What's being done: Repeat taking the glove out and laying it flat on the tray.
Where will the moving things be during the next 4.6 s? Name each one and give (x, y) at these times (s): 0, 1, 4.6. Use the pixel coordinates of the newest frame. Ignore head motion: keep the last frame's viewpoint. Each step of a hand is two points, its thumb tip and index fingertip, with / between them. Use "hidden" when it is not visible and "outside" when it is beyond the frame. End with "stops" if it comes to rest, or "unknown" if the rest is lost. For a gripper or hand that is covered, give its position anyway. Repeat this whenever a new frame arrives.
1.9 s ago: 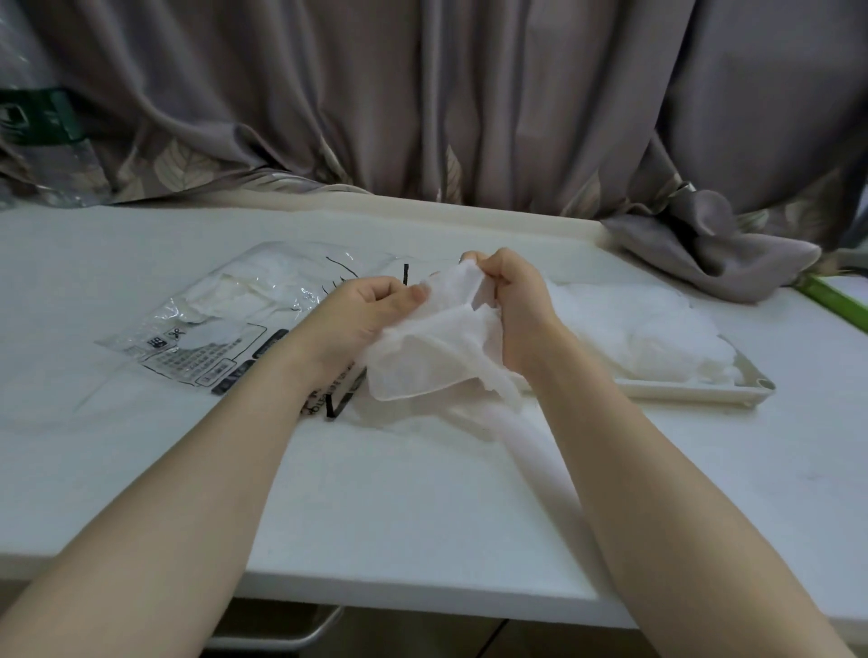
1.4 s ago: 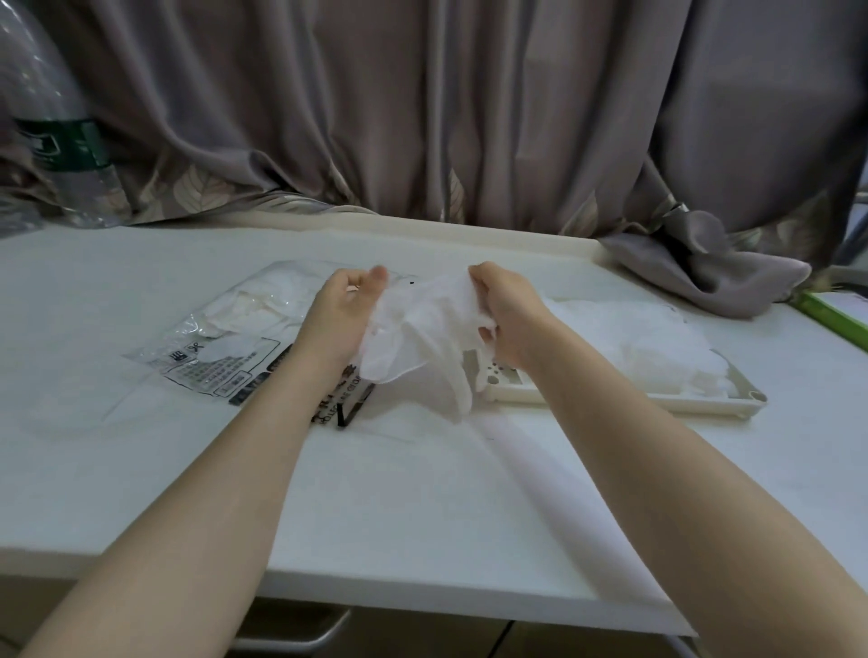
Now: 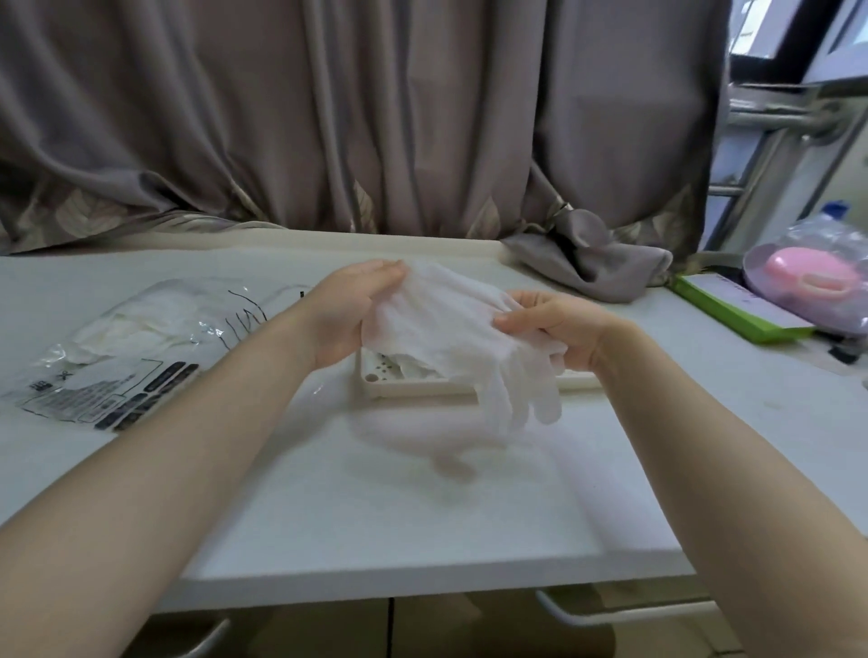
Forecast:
clear printed plastic bag: (142, 350) (142, 350) (320, 369)
white disposable glove: (454, 336) (485, 333) (542, 328)
left hand: (406, 267)/(429, 279) (446, 317)/(434, 287) (247, 321)/(238, 337)
right hand: (494, 331)/(485, 331) (554, 308)/(553, 307) (282, 332)/(309, 321)

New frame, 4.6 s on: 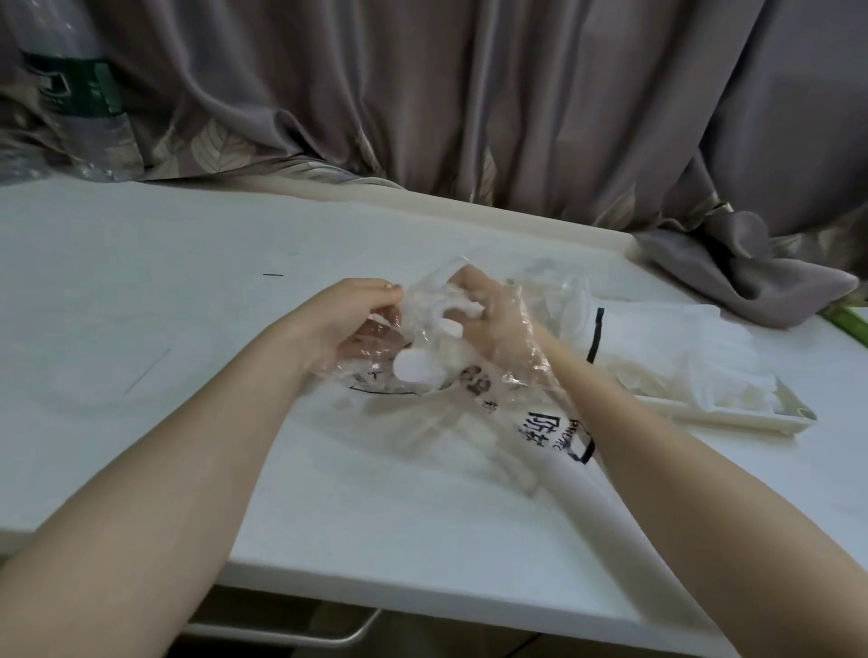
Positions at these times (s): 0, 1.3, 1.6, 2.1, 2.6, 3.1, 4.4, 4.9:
clear printed plastic bag: (454, 353) (389, 331) (400, 333) (322, 320) (297, 303) stops
white disposable glove: (431, 332) (458, 367) (476, 362) (617, 323) (693, 378) (720, 400) (752, 327) (697, 332)
left hand: (404, 293)/(401, 311) (301, 267)/(324, 274) (409, 236)/(400, 222) (462, 376)/(445, 338) (590, 389)/(577, 365) (585, 275)/(609, 289) (591, 290)/(634, 299) (614, 311)/(593, 295)
right hand: (434, 310)/(452, 300) (474, 362)/(491, 361) (483, 324)/(474, 340) (602, 294)/(602, 291) (632, 291)/(659, 287) (722, 296)/(691, 303) (732, 294)/(741, 304) (652, 338)/(634, 307)

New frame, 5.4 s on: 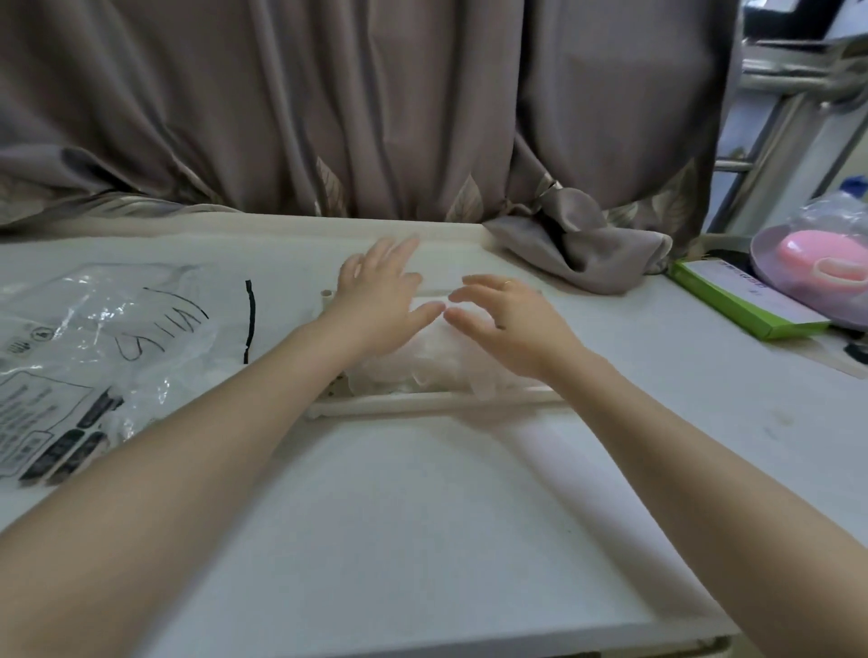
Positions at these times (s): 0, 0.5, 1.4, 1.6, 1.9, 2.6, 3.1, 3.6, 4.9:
clear printed plastic bag: (108, 355) (108, 355) (108, 355) (108, 355) (104, 352) (100, 360) (79, 348) stops
white disposable glove: hidden hidden hidden (138, 406) (139, 378) (232, 361) (189, 388) (238, 438) (515, 244)
left hand: (444, 300)/(424, 269) (421, 378)/(400, 302) (182, 334)/(227, 318) (204, 336)/(231, 323) (235, 366)/(236, 364) (210, 386)/(190, 388) (297, 299)/(336, 303) (302, 344)/(299, 349) (448, 208)/(456, 200)
right hand: (443, 308)/(449, 292) (497, 383)/(513, 305) (216, 408)/(211, 372) (253, 375)/(237, 368) (258, 326)/(257, 337) (407, 263)/(405, 287) unknown

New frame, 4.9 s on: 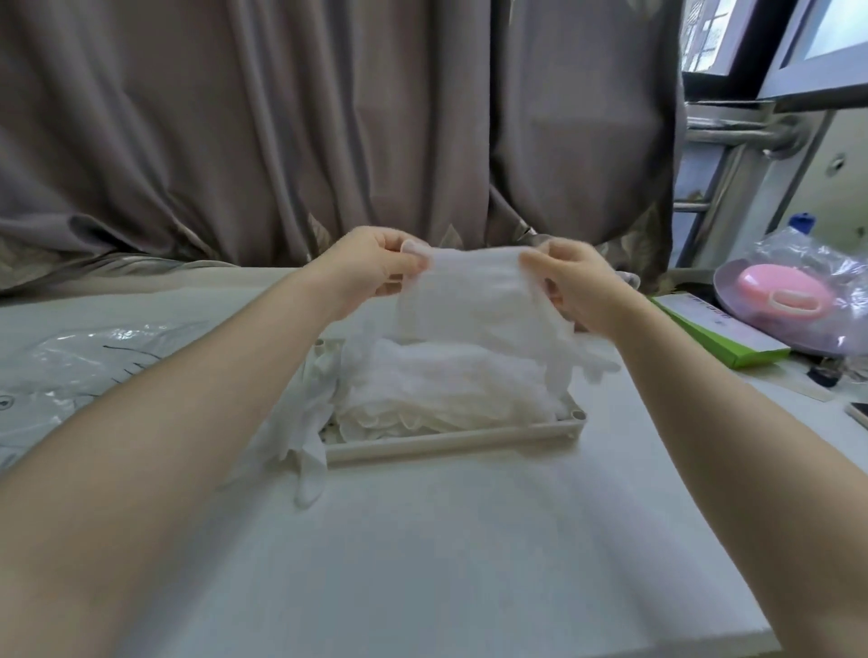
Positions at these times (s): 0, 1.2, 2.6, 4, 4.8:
clear printed plastic bag: (81, 380) (81, 380) (86, 410) (74, 387) (74, 387)
white disposable glove: (481, 301) (405, 395) stops
white disposable glove: (301, 427) (301, 427) (277, 409) (318, 428) (511, 387)
left hand: (428, 264)/(434, 257) (438, 408)/(396, 370) (234, 425)/(240, 437) (279, 401)/(337, 362) (404, 266)/(421, 301)
right hand: (521, 255)/(539, 269) (445, 421)/(456, 333) (308, 358)/(309, 370) (323, 395)/(320, 369) (489, 309)/(483, 327)

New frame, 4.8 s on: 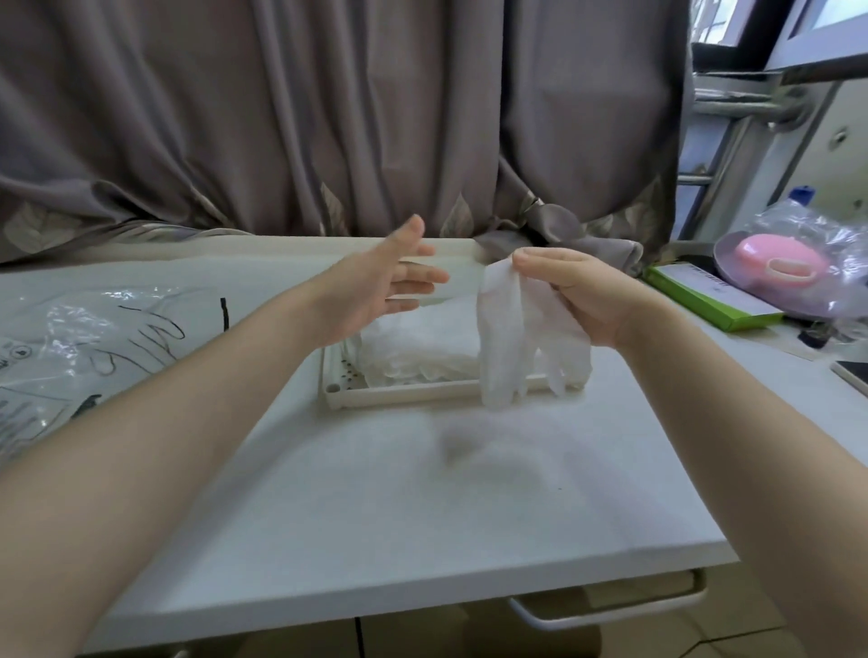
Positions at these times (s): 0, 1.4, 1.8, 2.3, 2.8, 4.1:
clear printed plastic bag: (88, 353) (88, 353) (88, 353) (88, 353) (88, 353) (163, 364)
white disposable glove: (526, 332) (488, 312) (461, 306) (461, 317) (445, 333) (445, 333)
left hand: (431, 219)/(442, 257) (452, 304)/(447, 296) (420, 280)/(430, 282) (408, 309)/(409, 291) (456, 347)/(428, 319) (260, 375)/(255, 366)
right hand: (507, 262)/(502, 278) (492, 260)/(495, 274) (499, 306)/(506, 310) (489, 309)/(500, 313) (455, 378)/(458, 303) (273, 330)/(269, 353)

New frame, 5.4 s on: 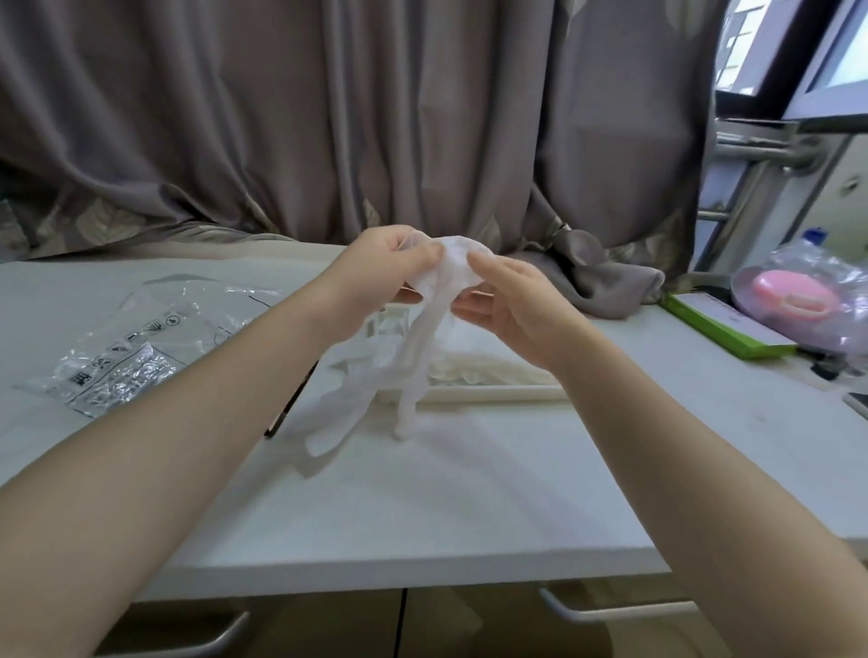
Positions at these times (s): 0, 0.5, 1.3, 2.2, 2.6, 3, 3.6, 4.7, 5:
white disposable glove: (437, 298) (481, 301) (514, 322) (533, 331) stops
white disposable glove: (342, 400) (342, 400) (342, 400) (342, 400) (342, 400) (355, 393) (364, 375) (463, 324) (509, 324)
left hand: (442, 248)/(441, 264) (447, 223)/(464, 240) (462, 272)/(464, 284) (449, 289)/(434, 250) (475, 360)/(452, 321) (371, 360)/(388, 328) (400, 315)/(386, 326) (376, 261)/(404, 249) (433, 292)/(466, 286)
right hand: (460, 257)/(439, 273) (492, 287)/(474, 291) (545, 310)/(550, 323) (515, 288)/(518, 273) (512, 371)/(527, 311) (439, 319)/(435, 326) (386, 307)/(399, 312) (494, 331)/(481, 333) (561, 330)/(557, 329)

